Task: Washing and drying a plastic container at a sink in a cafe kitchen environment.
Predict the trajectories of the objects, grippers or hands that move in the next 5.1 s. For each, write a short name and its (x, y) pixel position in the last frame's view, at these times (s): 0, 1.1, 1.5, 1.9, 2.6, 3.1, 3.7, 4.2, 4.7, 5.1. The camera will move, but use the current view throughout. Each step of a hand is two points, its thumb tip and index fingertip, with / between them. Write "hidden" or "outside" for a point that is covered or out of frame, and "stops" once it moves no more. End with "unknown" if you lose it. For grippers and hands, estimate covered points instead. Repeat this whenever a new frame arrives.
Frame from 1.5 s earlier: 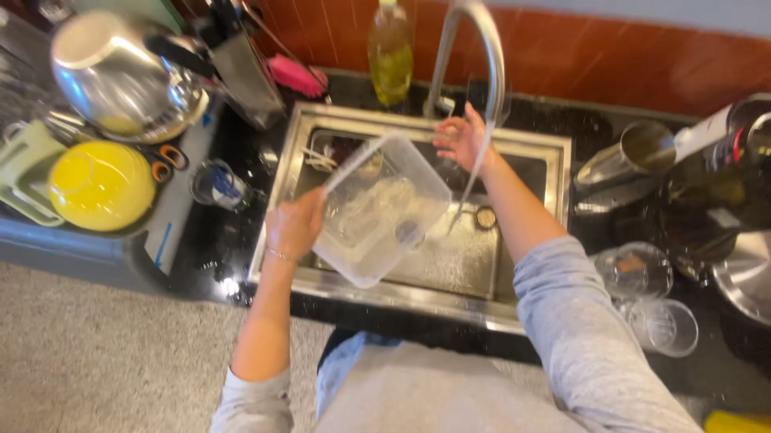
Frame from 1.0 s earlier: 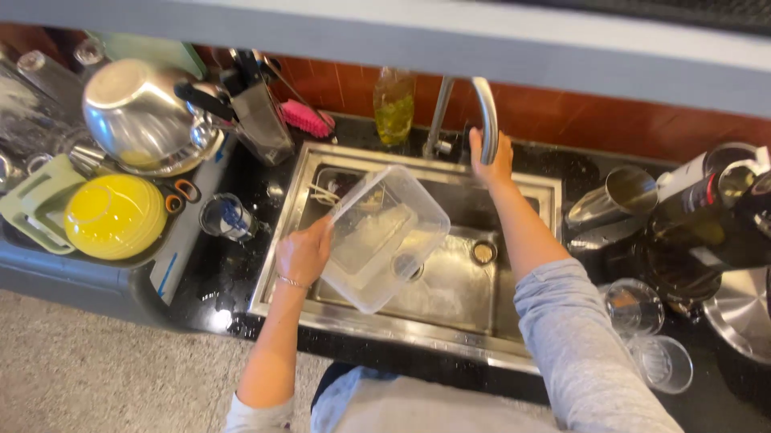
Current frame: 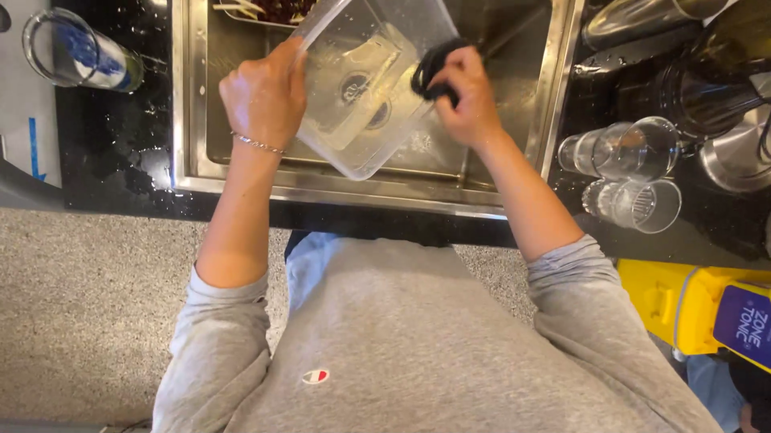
clear plastic container: (371, 82) (399, 92) (423, 108) (409, 102) (420, 93) (422, 81) (411, 64) (425, 72) (421, 90) (428, 96)
black scrubbing pad: (436, 70) (383, 159) (379, 166) (388, 148) (437, 115) (470, 93) (419, 124) (433, 133) (436, 123) (464, 124)
left hand: (304, 55)/(299, 40) (347, 49)/(341, 39) (394, 52)/(389, 54) (383, 100)/(340, 62) (407, 87)/(374, 23) (354, 99)/(303, 51) (379, 110)/(338, 90) (384, 133)/(333, 65) (374, 109)/(350, 77) (381, 151)/(362, 65)
right hand: (444, 96)/(438, 84) (395, 164)/(382, 153) (388, 166)/(372, 158) (386, 154)/(380, 143) (447, 93)/(447, 94) (504, 67)/(483, 65) (428, 92)/(418, 103) (439, 96)/(434, 100) (465, 97)/(447, 96) (486, 85)/(471, 97)

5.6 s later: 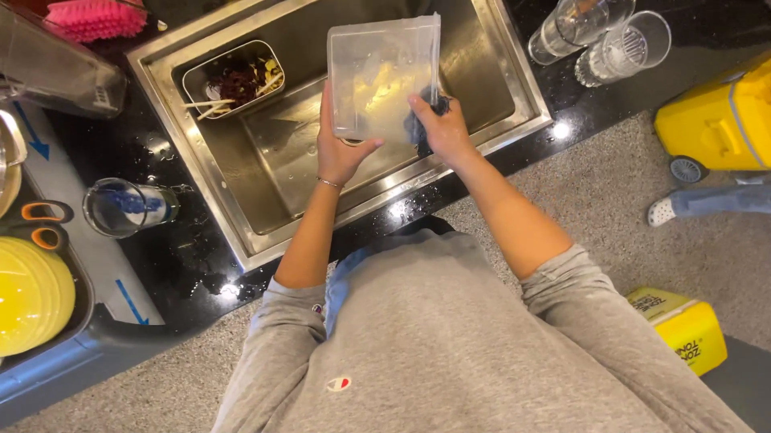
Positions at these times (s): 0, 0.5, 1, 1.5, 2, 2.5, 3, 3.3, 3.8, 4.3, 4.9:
clear plastic container: (383, 79) (368, 64) (389, 59) (365, 55) (401, 58) (378, 78) (410, 77) (402, 93) (385, 104) (374, 105) (370, 105)
black scrubbing pad: (424, 123) (412, 111) (438, 42) (417, 98) (448, 74) (430, 113) (416, 113) (415, 115) (420, 77) outside outside
left hand: (385, 142)/(328, 81) (362, 117)/(306, 76) (363, 132)/(323, 106) (343, 111)/(340, 95) (382, 133)/(333, 109) (352, 128)/(364, 113) (419, 108)/(411, 81) (418, 86)/(395, 104) (397, 97)/(367, 109) (369, 76)/(348, 96) (352, 76)/(336, 96)
right hand: (413, 99)/(414, 106) (383, 118)/(396, 119) (435, 3)/(436, 8) (408, 93)/(416, 95) (437, 57)/(453, 58) (415, 119)/(423, 119) (409, 125)/(426, 115) (409, 129)/(425, 119) (443, 55)/(427, 41) outside (334, 6)/(336, 17)

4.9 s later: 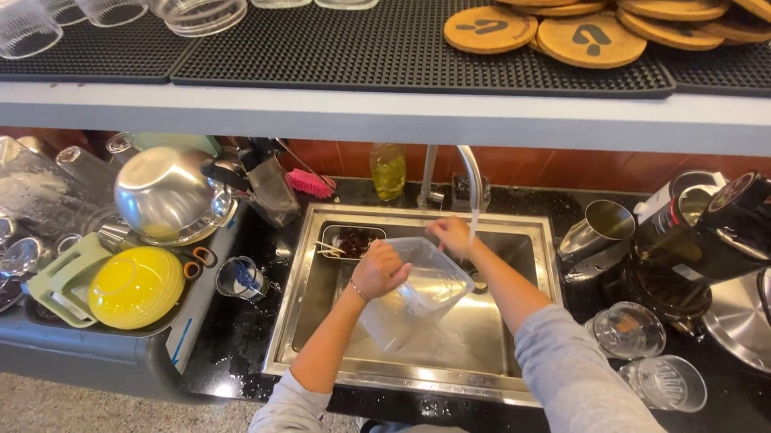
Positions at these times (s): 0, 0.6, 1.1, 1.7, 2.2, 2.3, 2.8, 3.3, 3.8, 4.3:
clear plastic container: (412, 291) (419, 300) (420, 303) (451, 289) (446, 296) (453, 296) (442, 288) (451, 289) (437, 278) (439, 284)
left hand: (409, 268)/(393, 274) (420, 269)/(401, 277) (400, 261)/(387, 266) (431, 263)/(427, 245) (499, 257)/(485, 257) (499, 253)/(489, 255) (435, 245)/(430, 250) (417, 270)/(420, 253) (398, 266)/(398, 255) (384, 255)/(377, 260)
right hand: (429, 227)/(429, 232) (439, 242)/(443, 254) (461, 274)/(461, 271) (505, 290)/(499, 282) (501, 293)/(498, 287) (507, 291)/(503, 283) (476, 257)/(474, 243) (433, 248)/(427, 238) (470, 281)/(470, 275) (473, 277)/(465, 277)

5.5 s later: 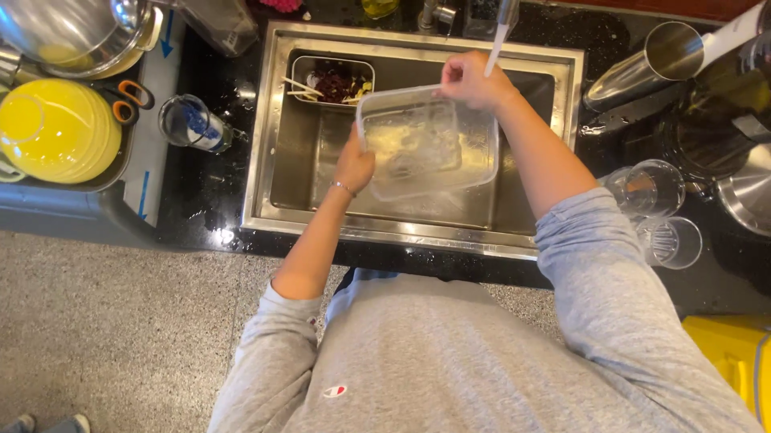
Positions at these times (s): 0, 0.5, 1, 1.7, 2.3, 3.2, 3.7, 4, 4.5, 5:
clear plastic container: (428, 142) (418, 137) (445, 144) (457, 141) (484, 139) (494, 132) (490, 136) (494, 133) (477, 142) (469, 143)
left hand: (368, 151)/(360, 114) (365, 170)/(352, 146) (421, 170)/(405, 143) (426, 102)/(429, 99) (458, 89)/(463, 89) (523, 64)/(502, 86) (509, 62)/(495, 76) (510, 74)/(515, 93) (519, 106)/(486, 117) (488, 84)/(469, 90)
right hand: (435, 90)/(442, 90) (462, 96)/(463, 104) (445, 99)/(438, 89) (505, 121)/(516, 106) (500, 184)/(549, 104) (501, 172)/(569, 133) (503, 171)/(553, 142) (502, 167)/(545, 147) (514, 129)/(539, 103) (514, 110)/(511, 128)

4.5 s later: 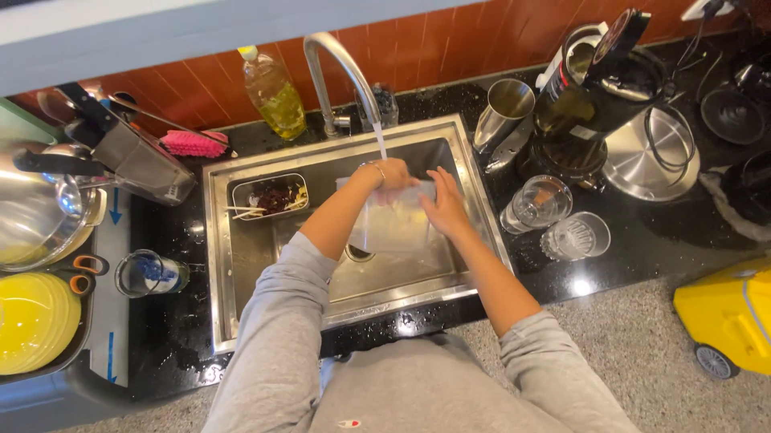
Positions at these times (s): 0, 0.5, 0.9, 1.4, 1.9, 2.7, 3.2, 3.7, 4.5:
clear plastic container: (395, 216) (393, 218) (385, 230) (382, 217) (377, 221) (401, 219) (406, 229) (403, 224) (364, 228)
left hand: (417, 178)/(396, 194) (387, 168)/(375, 176) (363, 172)/(356, 198) (370, 175)/(370, 185) (349, 196)/(333, 211) (386, 170)/(367, 183) (437, 155)/(423, 176) (363, 172)/(351, 191) (341, 174)/(337, 197)
right hand: (420, 196)/(432, 171) (420, 180)/(424, 193) (393, 163)/(394, 176) (350, 168)/(372, 170) (375, 169)/(396, 176) (438, 175)/(426, 173) (441, 172)/(446, 196) (464, 172)/(447, 181) (355, 150)/(359, 171)

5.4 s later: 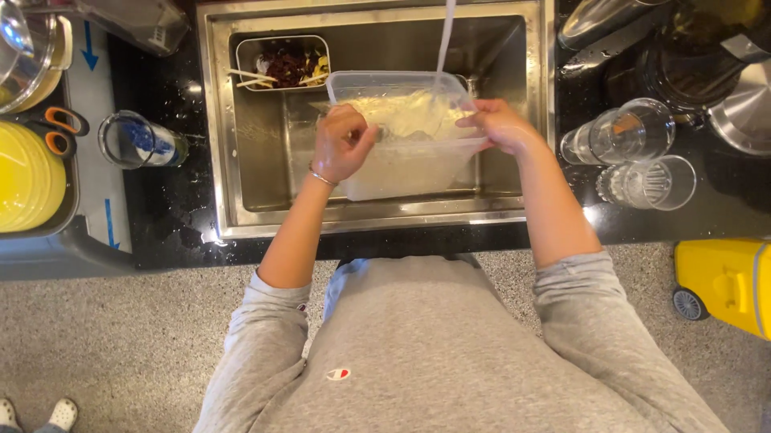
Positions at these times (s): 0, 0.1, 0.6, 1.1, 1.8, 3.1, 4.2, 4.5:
clear plastic container: (404, 132) (416, 129) (447, 110) (448, 108) (393, 123) (415, 100) (474, 92) (480, 83)
left hand: (375, 125)/(358, 140) (379, 116)/(364, 128) (471, 65)/(465, 51) (396, 78)/(390, 74) (344, 158)/(342, 133) (366, 130)/(347, 107) (409, 122)/(401, 83) (404, 113)/(401, 77)
right hand: (464, 122)/(455, 112) (480, 117)/(472, 109) (507, 125)/(517, 102) (522, 123)/(531, 92) (435, 75)/(431, 68) (448, 69)/(440, 63) (497, 136)/(478, 126) (513, 140)/(503, 119)

